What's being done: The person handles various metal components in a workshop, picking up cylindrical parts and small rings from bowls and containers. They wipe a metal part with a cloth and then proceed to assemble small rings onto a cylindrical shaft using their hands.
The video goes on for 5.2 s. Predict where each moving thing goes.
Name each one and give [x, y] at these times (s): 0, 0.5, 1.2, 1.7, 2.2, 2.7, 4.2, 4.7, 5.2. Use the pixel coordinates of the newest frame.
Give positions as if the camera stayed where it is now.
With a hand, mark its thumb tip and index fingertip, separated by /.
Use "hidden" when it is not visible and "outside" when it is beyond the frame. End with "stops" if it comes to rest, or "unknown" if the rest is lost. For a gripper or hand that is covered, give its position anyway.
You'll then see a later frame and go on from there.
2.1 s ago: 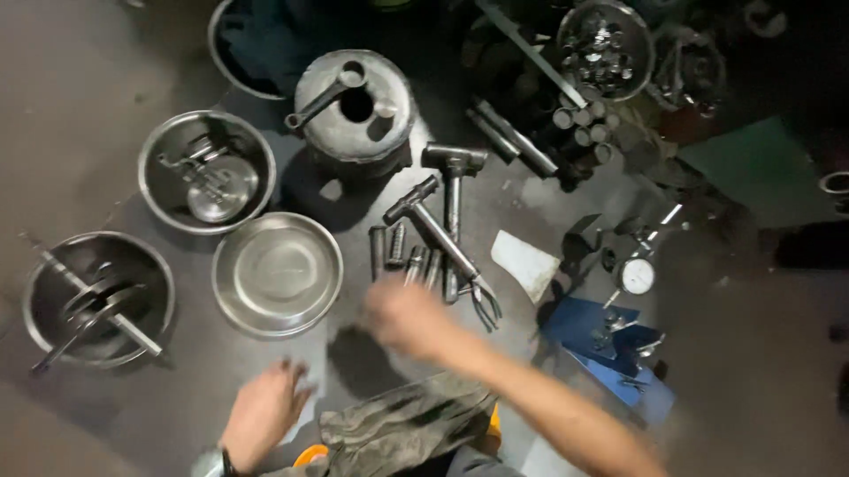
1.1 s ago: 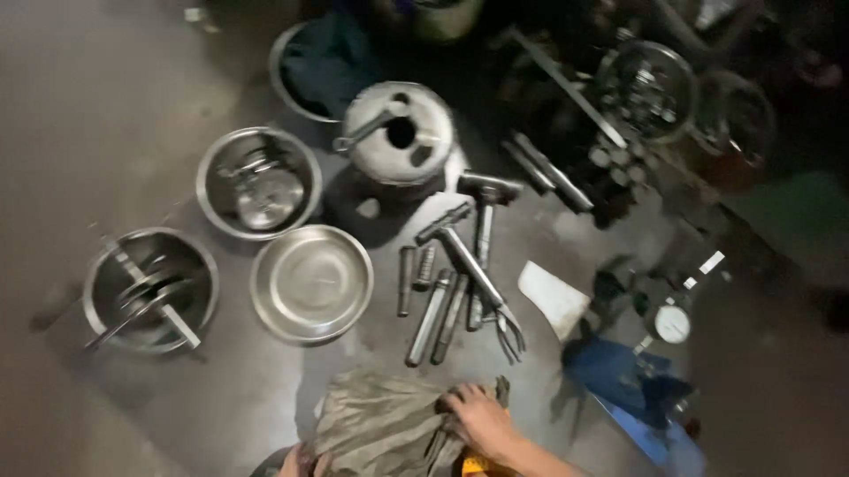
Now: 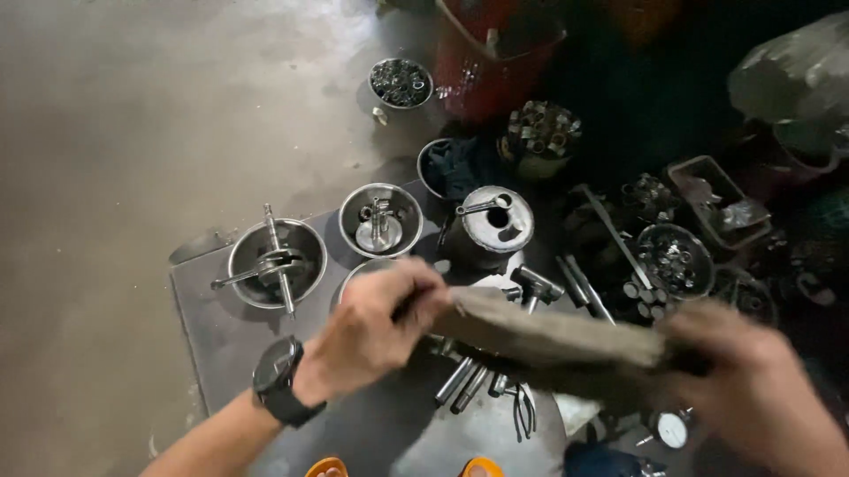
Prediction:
grey-olive cloth rag: [550, 347] [572, 275] [546, 309] [374, 387] [392, 474] outside outside stops
short steel cylinder: hidden hidden hidden hidden hidden hidden hidden [667, 314] [577, 317]
left hand: [446, 303]/[440, 290] [447, 223]/[460, 190] [547, 309]/[542, 257] [273, 391]/[280, 360] outside/[279, 466] outside [382, 366]/[392, 344] [365, 426]/[384, 404] [391, 415]/[395, 398]
right hand: [661, 380]/[652, 322] [677, 279]/[690, 224] [576, 268]/[587, 226] [517, 408]/[510, 379] [495, 455]/[498, 426] [495, 452]/[499, 433] [533, 392]/[531, 385] [649, 311]/[653, 309] [623, 310]/[631, 305]

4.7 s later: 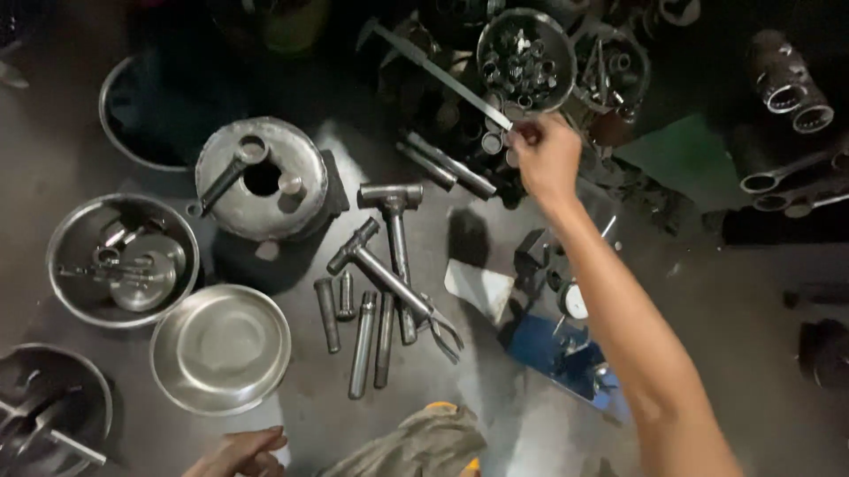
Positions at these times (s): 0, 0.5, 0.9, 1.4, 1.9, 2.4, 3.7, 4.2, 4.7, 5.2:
short steel cylinder: [528, 134] [420, 211] [325, 278] [169, 365] [172, 372] [178, 364] hidden hidden hidden hidden
left hand: [262, 466]/[270, 429] outside/[246, 463] [174, 433]/[167, 441] [205, 403]/[217, 401] [203, 403]/[216, 402] [195, 424]/[209, 418] [250, 255]/[236, 225] [252, 243]/[245, 218] [256, 243]/[246, 214] [273, 239]/[252, 206]
right hand: [506, 141]/[511, 134] [486, 144]/[492, 131] [325, 305]/[317, 259] [205, 373]/[155, 371] [203, 375]/[159, 371] [210, 367]/[163, 360] [460, 159]/[461, 128] [452, 147]/[451, 129] [393, 122]/[395, 119] outside

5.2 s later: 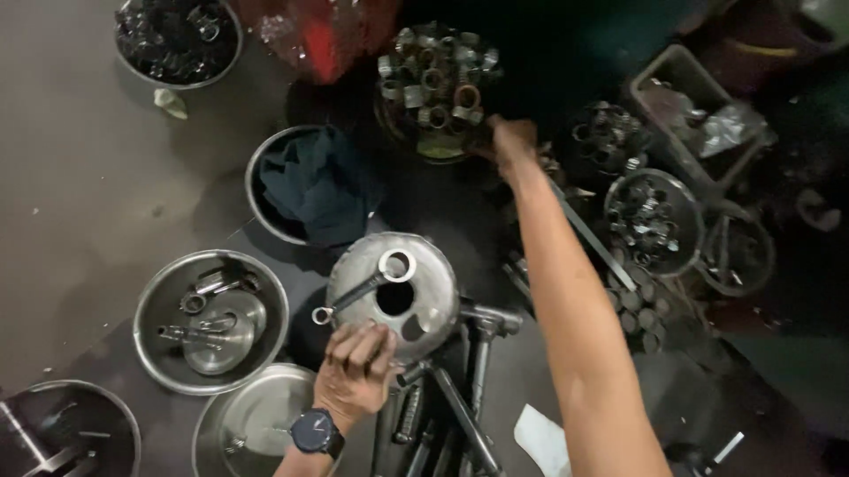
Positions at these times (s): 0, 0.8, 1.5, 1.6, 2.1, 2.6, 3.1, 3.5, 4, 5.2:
blue and yellow tin full of bearing cages: [435, 93] [393, 109] [288, 191] stops
steel bowl of needle bearing cages: hidden hidden [425, 116] [425, 116] [425, 116] [428, 109] [457, 84] [367, 291] outside outside
left hand: [391, 358]/[392, 331] [413, 370]/[402, 347] [417, 364]/[410, 341] [418, 364]/[409, 342] [418, 362]/[410, 339] [415, 357]/[405, 336] [395, 346]/[393, 320] outside/[250, 472] outside outside
right hand: [489, 111]/[487, 111] [475, 125]/[473, 129] [376, 175]/[382, 183] [377, 181]/[385, 185] [416, 159]/[412, 162] [441, 165]/[440, 159] [483, 159]/[483, 154] [490, 404]/[466, 392] outside outside

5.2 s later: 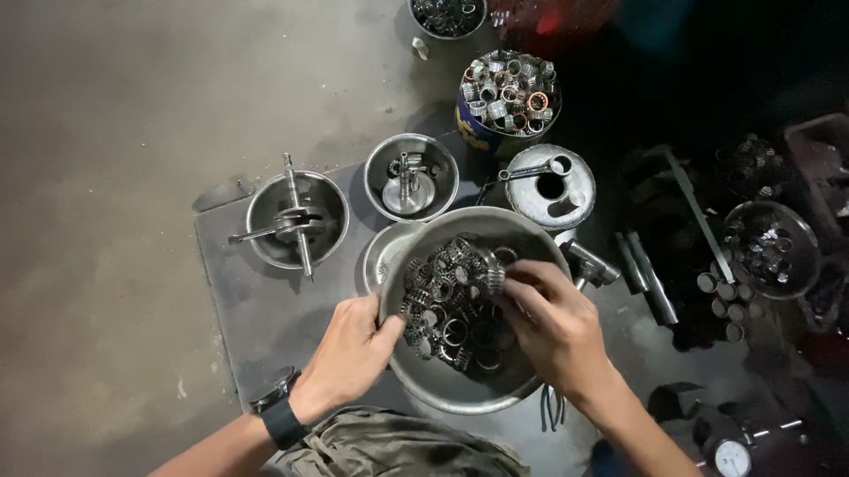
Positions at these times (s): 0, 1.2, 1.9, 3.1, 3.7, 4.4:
small needle bearing cage: [494, 276] [530, 301] [502, 279] hidden hidden hidden
left hand: [396, 318]/[374, 325] [395, 318]/[383, 325] [391, 319]/[382, 323] [394, 317]/[379, 322] [395, 322]/[390, 313] [398, 321]/[390, 314]
right hand: [502, 300]/[506, 282] [516, 314]/[549, 299] [502, 296]/[529, 274] [474, 275]/[477, 256] [472, 273]/[478, 262] [457, 299]/[460, 284]

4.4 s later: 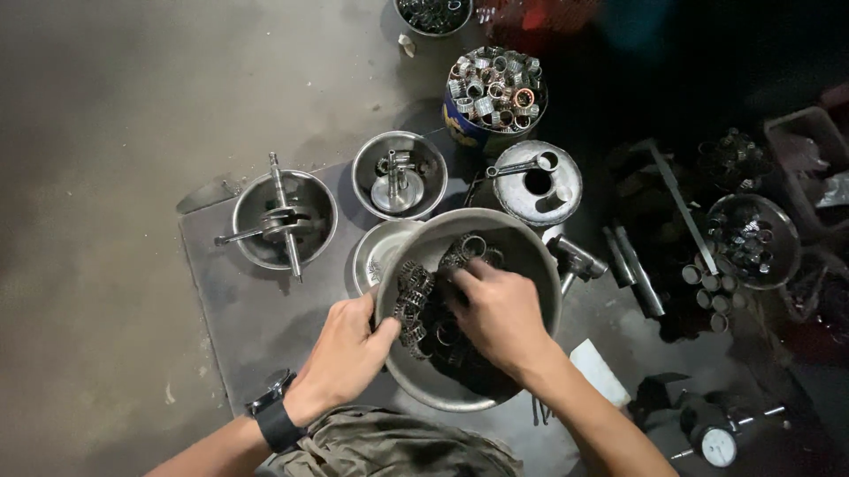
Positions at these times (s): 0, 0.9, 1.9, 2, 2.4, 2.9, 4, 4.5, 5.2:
small needle bearing cage: hidden [472, 274] [478, 283] [479, 279] [494, 297] [492, 274] hidden hidden hidden
small needle bearing cage: hidden hidden hidden hidden hidden hidden hidden [492, 314] [467, 293]
left hand: [391, 319]/[384, 312] [393, 318]/[388, 315] [395, 320]/[392, 312] [397, 320]/[392, 312] [396, 321]/[380, 322] [398, 318]/[381, 322] [392, 315]/[378, 314] [389, 318]/[369, 324] [388, 319]/[362, 329]
right hand: [451, 297]/[454, 282] [485, 289]/[490, 275] [473, 299]/[476, 263] [475, 300]/[480, 259] [495, 299]/[509, 287] [486, 299]/[504, 259] [516, 353]/[484, 323] [498, 335]/[509, 321] [483, 324]/[508, 269]

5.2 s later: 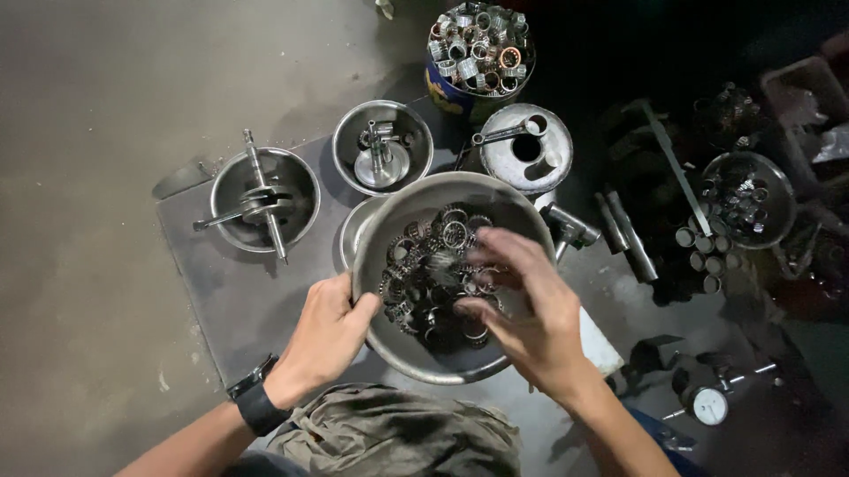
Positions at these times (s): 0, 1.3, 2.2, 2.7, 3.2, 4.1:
steel bowl of needle bearing cages: [454, 277] [455, 285] [444, 280] [438, 279] [439, 279] [469, 285]
left hand: [371, 297]/[346, 306] [374, 300]/[357, 306] [366, 299]/[355, 306] [361, 297]/[359, 303] [362, 295]/[358, 301] [398, 294]/[385, 307]
right hand: [463, 301]/[486, 242] [467, 336]/[478, 323] [481, 321]/[507, 295] [490, 321]/[524, 321] [483, 330]/[532, 317] [547, 320]/[535, 318]

